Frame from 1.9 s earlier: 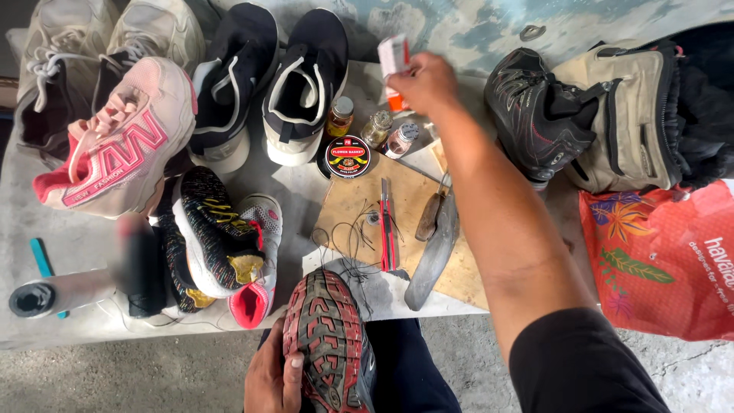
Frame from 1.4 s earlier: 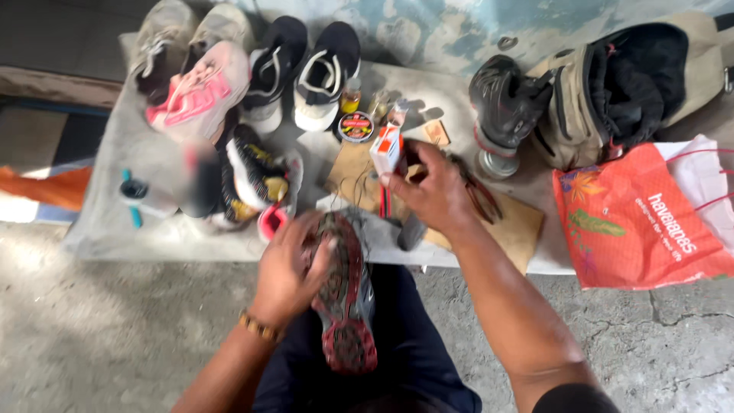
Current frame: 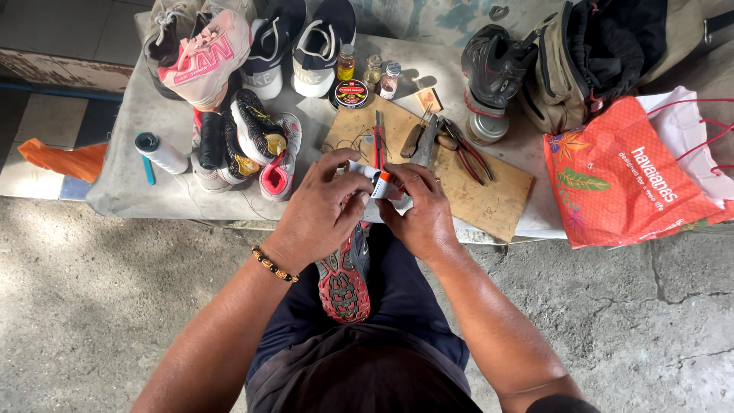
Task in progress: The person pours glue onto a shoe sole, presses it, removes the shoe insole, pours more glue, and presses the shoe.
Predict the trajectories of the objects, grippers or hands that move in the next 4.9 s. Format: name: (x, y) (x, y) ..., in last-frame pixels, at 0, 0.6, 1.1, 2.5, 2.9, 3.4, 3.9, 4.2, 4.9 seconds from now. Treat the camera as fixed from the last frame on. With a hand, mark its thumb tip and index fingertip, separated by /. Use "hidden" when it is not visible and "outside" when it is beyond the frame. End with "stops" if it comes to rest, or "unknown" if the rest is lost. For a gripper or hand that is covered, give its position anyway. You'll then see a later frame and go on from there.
black trail shoe with red and grey sole: (344, 270) (344, 270) (344, 270) (344, 270) (344, 270) (322, 233) (324, 235) stops
orange and white glue box: (376, 182) (378, 196) (376, 195) (353, 147) stops
small white glue bottle: hidden hidden (355, 184) (376, 199) (379, 205) (374, 208) (370, 207) stops
tiny white glue cap: hidden hidden hidden (350, 181) (335, 236) hidden hidden hidden hidden
left hand: (361, 194)/(370, 188) (358, 193)/(362, 186) (335, 171)/(334, 171) (345, 177)/(354, 177) (333, 234)/(337, 231) (339, 243)/(345, 241) stops
right hand: (382, 199)/(387, 166) (374, 210)/(378, 180) (373, 214)/(378, 189) (364, 210)/(369, 189) (377, 212)/(370, 188) (381, 216)/(370, 198) stops

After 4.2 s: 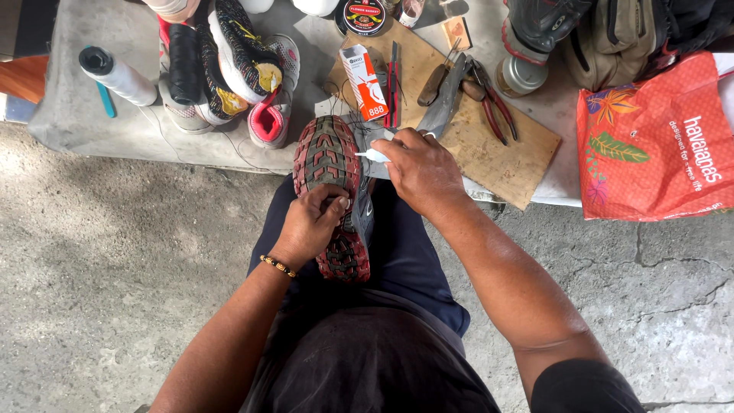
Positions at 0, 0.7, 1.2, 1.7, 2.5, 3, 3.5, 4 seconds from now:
small white glue bottle: (377, 156) (376, 156) (387, 165) (379, 159) (383, 175) (378, 175) (378, 176) (382, 172)
tiny white glue cap: hidden hidden hidden hidden (345, 169) (354, 168) (356, 170) (361, 166)
left hand: (341, 199)/(346, 196) (340, 197)/(347, 194) (342, 198)/(348, 194) (341, 196)/(346, 193) (340, 161)/(345, 157) (355, 159)/(362, 157) (355, 164)/(358, 169) (356, 157)/(358, 163)
right hand: (391, 163)/(378, 147) (389, 165)/(376, 145) (384, 175)/(384, 151) (388, 169)/(378, 149) (379, 182)/(380, 156) (380, 184)/(377, 160) (378, 189)/(377, 161) (381, 183)/(380, 156)

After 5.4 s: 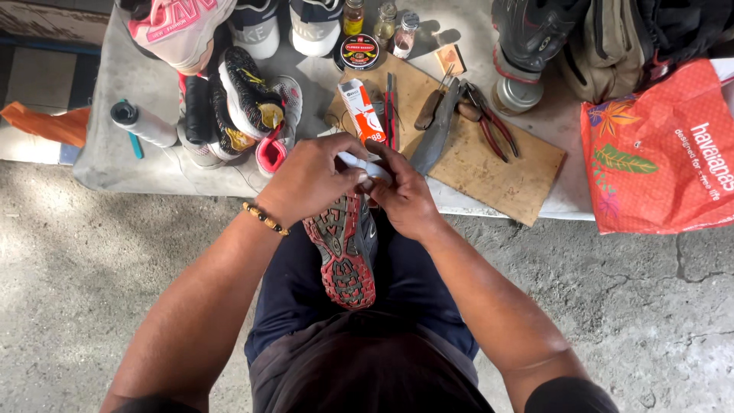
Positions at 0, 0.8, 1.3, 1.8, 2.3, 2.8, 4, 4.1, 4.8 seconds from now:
black trail shoe with red and grey sole: (343, 232) (343, 232) (343, 232) (343, 226) (338, 225) (360, 238) stops
small white glue bottle: (365, 166) (329, 73) (323, 76) (319, 85) stops
left hand: (358, 174)/(365, 158) (320, 84)/(323, 66) (323, 90)/(324, 67) (335, 189)/(334, 167) (341, 203)/(295, 160) (361, 199)/(340, 165) (373, 206)/(341, 168) stops
right hand: (362, 180)/(368, 144) (392, 205)/(396, 178) (389, 206)/(394, 179) (374, 200)/(379, 184) (343, 223)/(366, 180) (383, 184)/(389, 171) (380, 199)/(390, 181) stops

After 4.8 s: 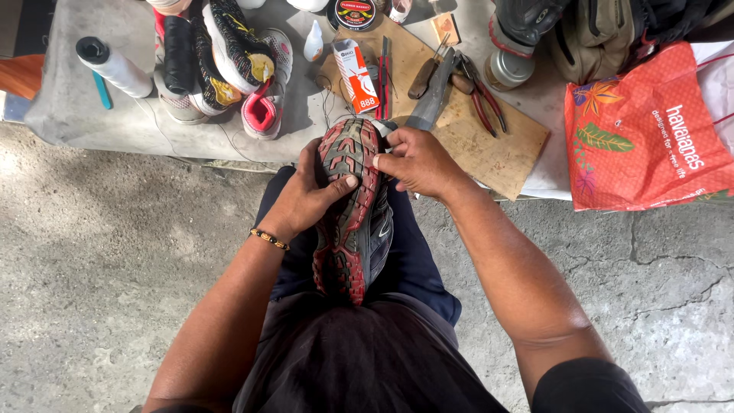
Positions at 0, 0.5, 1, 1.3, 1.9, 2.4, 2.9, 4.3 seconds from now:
black trail shoe with red and grey sole: (352, 210) (345, 208) (330, 208) (322, 212) (321, 218) (319, 217) (318, 219) (322, 215)
left hand: (368, 170)/(331, 133) (360, 157)/(336, 110) (337, 161)/(310, 121) (325, 172)/(324, 121) (329, 181)/(332, 139) (324, 177)/(329, 134) (326, 179)/(330, 140) (339, 160)/(324, 134)
right hand: (374, 163)/(383, 148) (358, 164)/(373, 145) (334, 197)/(345, 144) (324, 204)/(338, 160) (327, 211)/(335, 187) (323, 210)/(329, 173) (324, 214)/(329, 177) (404, 99)/(408, 84)

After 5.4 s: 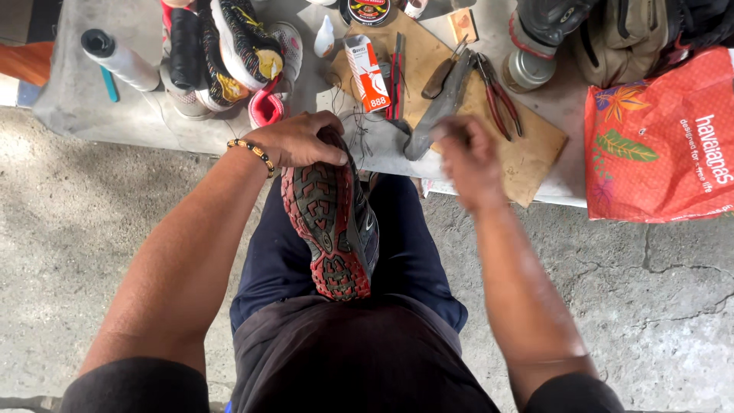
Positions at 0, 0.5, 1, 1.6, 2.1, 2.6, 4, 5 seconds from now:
wooden-handled awl: (456, 134) (377, 180) (375, 182) (371, 189) (373, 187) (373, 188) (373, 188) (379, 187)
right hand: (441, 134)/(436, 125) (357, 179)/(360, 168) (359, 181)/(359, 172) (358, 191)/(355, 182) (361, 188)/(358, 179) stops

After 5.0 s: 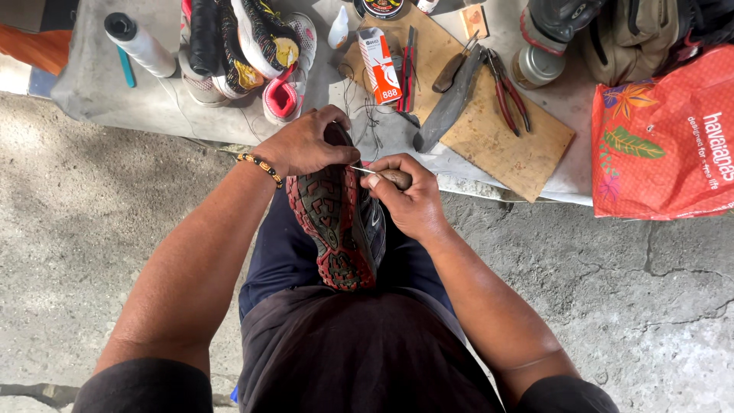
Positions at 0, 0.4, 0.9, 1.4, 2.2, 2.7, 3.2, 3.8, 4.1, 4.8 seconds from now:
black trail shoe with red and grey sole: (335, 209) (334, 209) (335, 208) (334, 209) (333, 209) (335, 209) (339, 208) (336, 208) (341, 202) (339, 189)
wooden-handled awl: (391, 177) (390, 178) (387, 179) (383, 184) (384, 183) (388, 187) (482, 112) (479, 103) stops
left hand: (365, 160)/(350, 131) (364, 160)/(349, 131) (364, 160)/(349, 131) (361, 159)/(347, 131) (362, 159)/(347, 129) (362, 159)/(346, 128) (360, 154)/(348, 127) (356, 124)/(350, 122) (359, 135)/(350, 116) (308, 106)/(307, 89)
right hand: (372, 177)/(373, 166) (372, 179)/(373, 168) (371, 179)/(370, 168) (367, 184)/(366, 174) (369, 182)/(367, 172) (370, 188)/(370, 177) (476, 113)/(485, 87) (470, 127)/(481, 97) (418, 171)/(424, 154) (370, 236)/(382, 223)

